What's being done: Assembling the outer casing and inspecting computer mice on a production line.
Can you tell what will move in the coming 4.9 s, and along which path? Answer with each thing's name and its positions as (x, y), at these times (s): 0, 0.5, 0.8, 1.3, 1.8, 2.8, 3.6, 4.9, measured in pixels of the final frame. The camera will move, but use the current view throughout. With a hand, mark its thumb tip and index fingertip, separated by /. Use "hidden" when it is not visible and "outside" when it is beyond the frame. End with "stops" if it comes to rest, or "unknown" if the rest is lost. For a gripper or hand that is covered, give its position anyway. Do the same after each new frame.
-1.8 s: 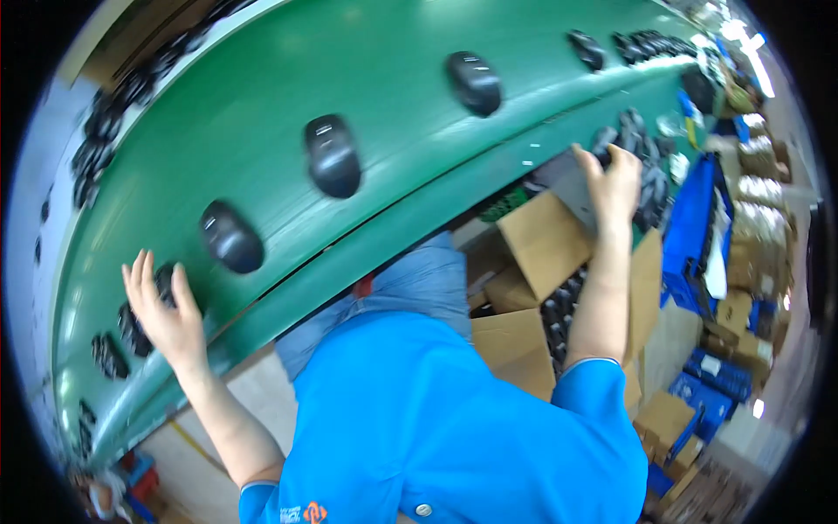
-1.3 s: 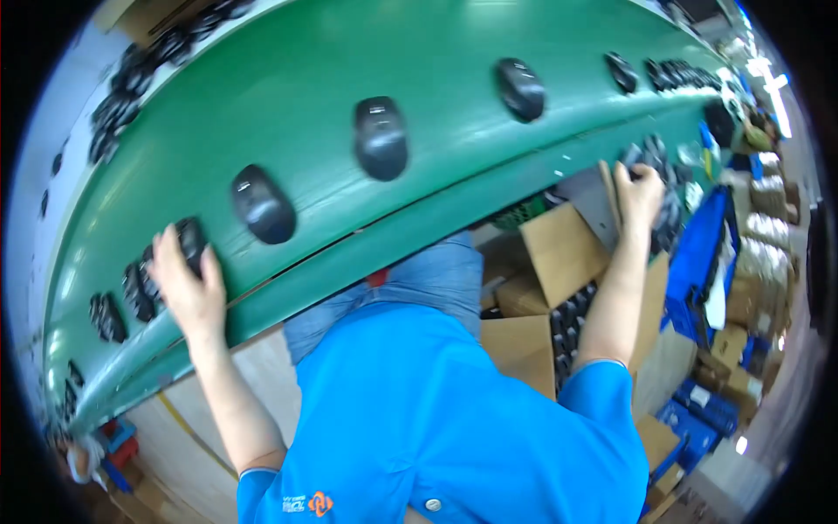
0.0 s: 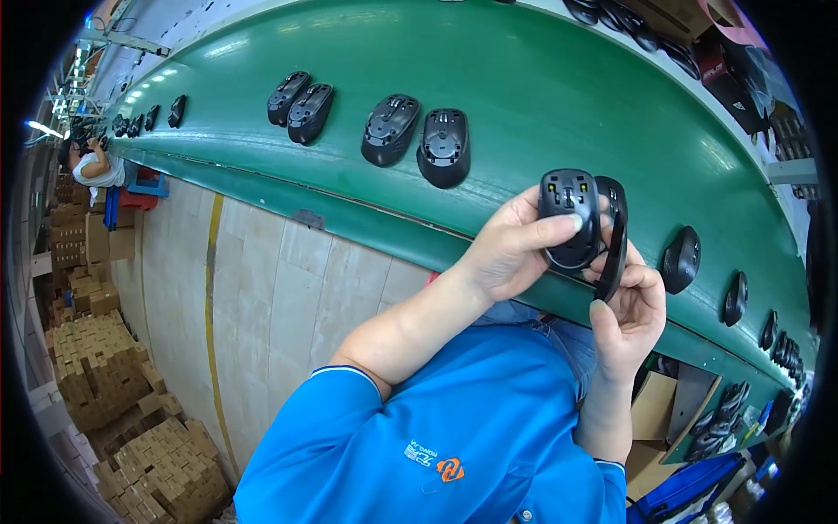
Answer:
black computer mouse: (570, 217) (574, 228) (560, 220) (570, 223) (569, 224) (568, 229) (595, 224) (612, 198)
black computer mouse: (444, 147) (444, 147) (444, 147) (444, 147) (444, 147) (444, 147) (444, 147) (491, 154)
black mouse top cover: (611, 238) (615, 229) (597, 238) (574, 225) (569, 225) (564, 229) hidden hidden
left hand: (574, 218)/(589, 179) (550, 188)/(588, 168) (524, 177)/(573, 163) (535, 185)/(577, 171) (536, 189)/(579, 176) (576, 271)/(586, 180) (568, 206)/(562, 155) (506, 180)/(480, 121)
right hand: (592, 306)/(622, 278) (596, 282)/(635, 239) (578, 277)/(624, 223) (565, 277)/(599, 222) (556, 274)/(588, 220) (571, 276)/(605, 233) (639, 294)/(654, 282) (710, 388)/(720, 393)

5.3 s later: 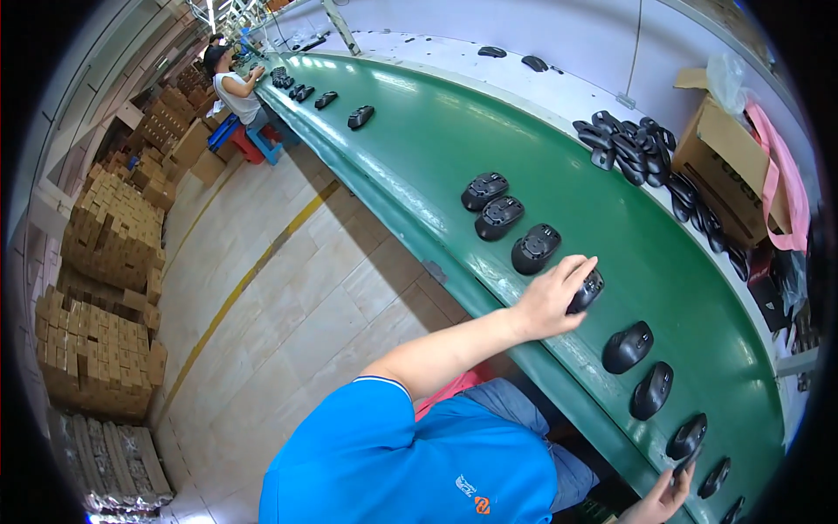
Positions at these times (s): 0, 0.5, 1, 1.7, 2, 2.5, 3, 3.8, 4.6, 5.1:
black computer mouse: (584, 290) (627, 369) (624, 358) (620, 363) (617, 364) (612, 364) (605, 361) (607, 332) (632, 339) (632, 339)
black computer mouse: (536, 249) (536, 249) (536, 249) (536, 249) (536, 249) (536, 249) (536, 249) (536, 249) (536, 249) (566, 269)
black mouse top cover: (685, 465) (638, 388) (639, 387) (619, 366) (616, 365) (610, 365) (603, 362) hidden hidden hidden
left hand: (583, 314)/(590, 261) (638, 363)/(640, 327) (621, 338)/(640, 329) (604, 334)/(637, 334) (606, 332)/(635, 335) (618, 358)/(633, 339) (603, 393)/(631, 334) (598, 305)/(606, 283) (604, 320)/(613, 285) (568, 291)/(574, 246)
right hand: (675, 469)/(685, 469) (611, 425)/(639, 407) (608, 420)/(642, 398) (592, 397)/(636, 372) (589, 397)/(632, 371) (584, 398)/(623, 373) (595, 398)/(610, 376) (659, 496)/(670, 497) unknown

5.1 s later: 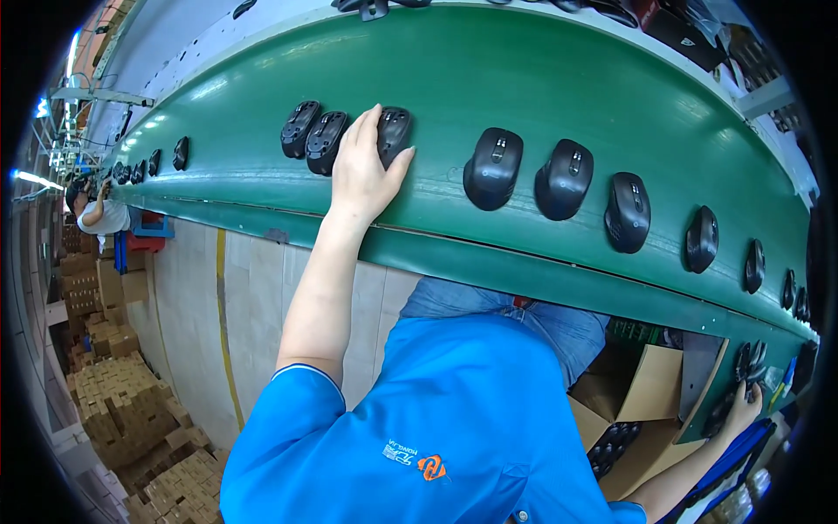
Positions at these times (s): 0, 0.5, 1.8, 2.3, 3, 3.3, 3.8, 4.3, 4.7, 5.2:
black computer mouse: (392, 135) (437, 165) (459, 184) (440, 184) (434, 192) (432, 193) (420, 190) (432, 191) (470, 185) (463, 157)
black mouse top cover: (750, 386) (695, 265) (507, 212) (488, 209) (450, 195) (447, 196) (433, 192) (442, 193) hidden hidden
left hand: (408, 154)/(376, 109) (451, 168)/(435, 122) (477, 208)/(460, 152) (450, 194)/(458, 141) (387, 173)/(445, 138) (385, 172)/(454, 144) (426, 181)/(445, 140) (454, 236)/(446, 144) (444, 177)/(441, 132) (443, 148)/(433, 117)
right hand: (744, 385)/(754, 384) (680, 298)/(702, 274) (474, 251)/(507, 223) (470, 257)/(509, 189) (456, 250)/(467, 176) (450, 255)/(463, 179) (451, 251)/(459, 187) (466, 238)/(485, 203) (507, 243)/(525, 218) (733, 365)/(739, 353)

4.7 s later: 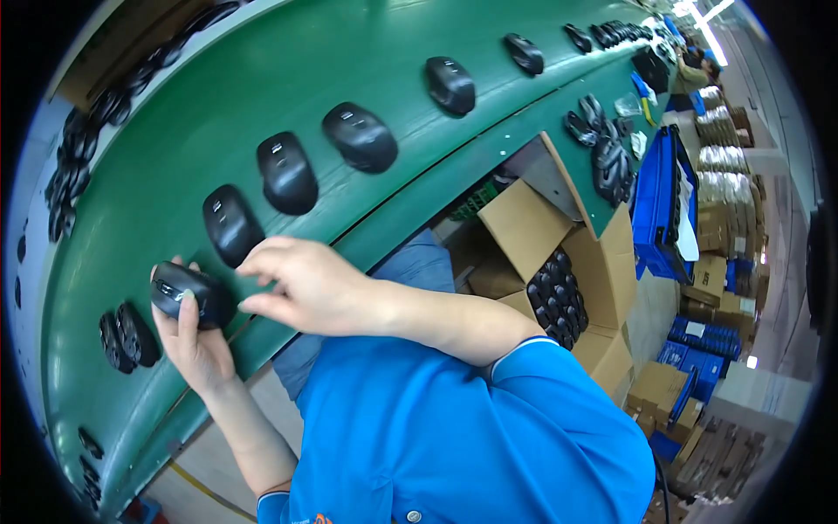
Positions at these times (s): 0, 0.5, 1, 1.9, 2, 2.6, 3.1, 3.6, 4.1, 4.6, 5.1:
black computer mouse: (192, 295) (178, 276) (215, 226) stops
black computer mouse: (136, 334) (136, 334) (143, 309) (158, 327) (160, 328) (185, 305) (194, 313) (196, 324) (198, 337) (197, 343) (200, 335)
black mouse top cover: hidden (567, 122) (551, 99) (377, 394) (374, 388) (278, 297) (248, 275) (227, 305) (211, 323) stops
left hand: (184, 302)/(160, 268) (173, 275)/(151, 260) (156, 313)/(120, 315) (142, 324)/(146, 292) (138, 329)/(148, 282) (176, 307)/(174, 253) (178, 313)/(177, 255) (168, 327)/(175, 261) (159, 352)/(177, 265) (162, 366)/(185, 275) (191, 320)/(187, 270)
right hand: (259, 296)/(251, 263) (576, 133)/(571, 121) (561, 113)/(555, 103) (405, 413)/(332, 381) (402, 410)/(336, 374) (300, 356)/(256, 262) (266, 333)/(236, 239) (256, 344)/(213, 270) (250, 355)/(201, 293) (251, 363)/(203, 297) (249, 358)/(206, 297)

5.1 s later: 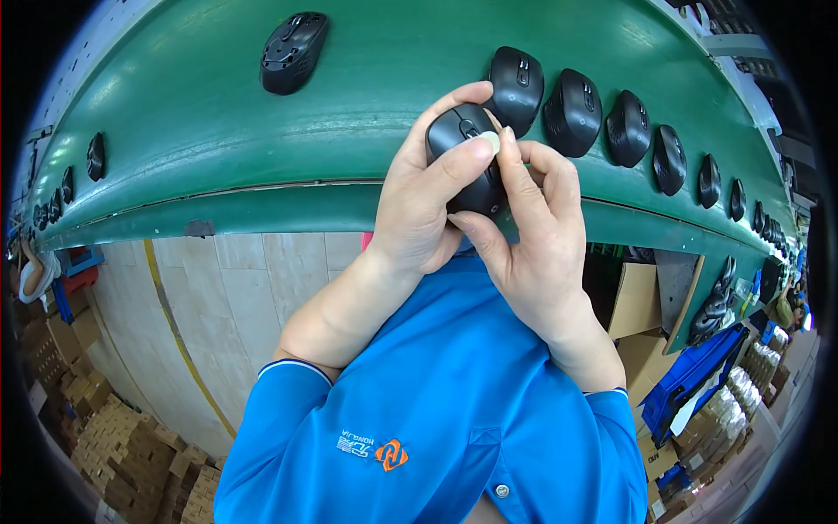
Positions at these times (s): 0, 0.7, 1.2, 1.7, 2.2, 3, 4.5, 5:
black computer mouse: (466, 160) (461, 151) (514, 124) (446, 84) (503, 73) stops
black computer mouse: (293, 52) (293, 52) (293, 52) (293, 52) (293, 52) (453, 58) (510, 136) (502, 141)
black mouse top cover: hidden hidden hidden (722, 268) (724, 265) (710, 178) (520, 136) (510, 137)
left hand: (480, 138)/(484, 91) (495, 196)/(468, 82) (425, 103)/(409, 56) (377, 58)/(362, 28) (348, 62)/(297, 27) (436, 57)/(445, 33) (459, 110)/(497, 66) (467, 128)/(491, 68)
right hand: (458, 223)/(504, 137) (487, 203)/(495, 156) (537, 202)/(548, 176) (717, 272)/(725, 276) (718, 268)/(723, 272) (697, 206)/(708, 187) (510, 203)/(561, 115) (497, 212)/(546, 123)

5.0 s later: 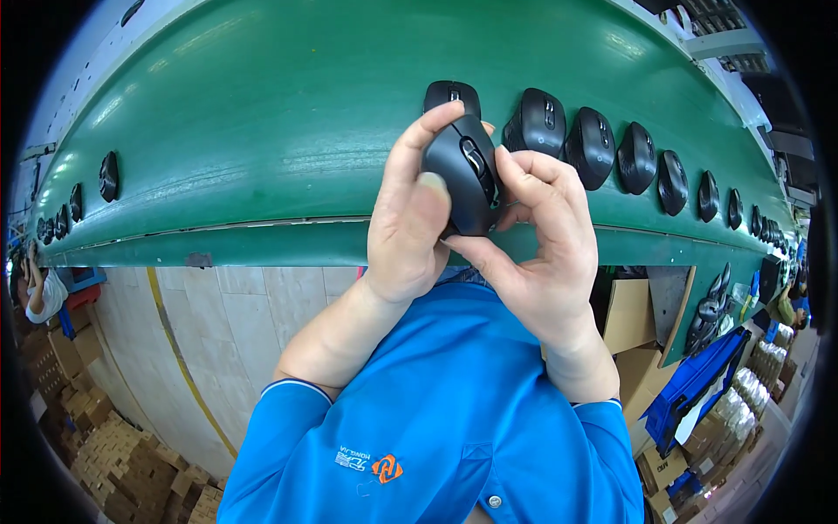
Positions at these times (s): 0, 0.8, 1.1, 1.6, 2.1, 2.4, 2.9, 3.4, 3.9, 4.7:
black computer mouse: (461, 177) (453, 183) (456, 187) (445, 184) (435, 188) (429, 184) (360, 102) (361, 86) (428, 116) (428, 116)
black mouse top cover: (465, 174) (454, 181) (456, 185) (446, 182) (435, 186) hidden hidden hidden hidden hidden
black mouse top cover: hidden hidden hidden hidden hidden hidden hidden hidden (570, 345) (577, 382)
left hand: (414, 174)/(447, 106) (459, 185)/(451, 119) (464, 190)/(449, 119) (457, 195)/(442, 115) (458, 239)/(432, 109) (448, 215)/(424, 120) (335, 76)/(340, 57) (332, 53)/(325, 37) (348, 92)/(342, 65) (565, 391)/(592, 376)
right hand: (461, 244)/(500, 156) (445, 246)/(488, 169) (445, 252)/(492, 177) (448, 247)/(481, 175) (463, 256)/(469, 204) (455, 236)/(458, 197) (551, 333)/(544, 315) (578, 349)/(584, 348) (563, 343)/(576, 340) (581, 390)/(589, 383)

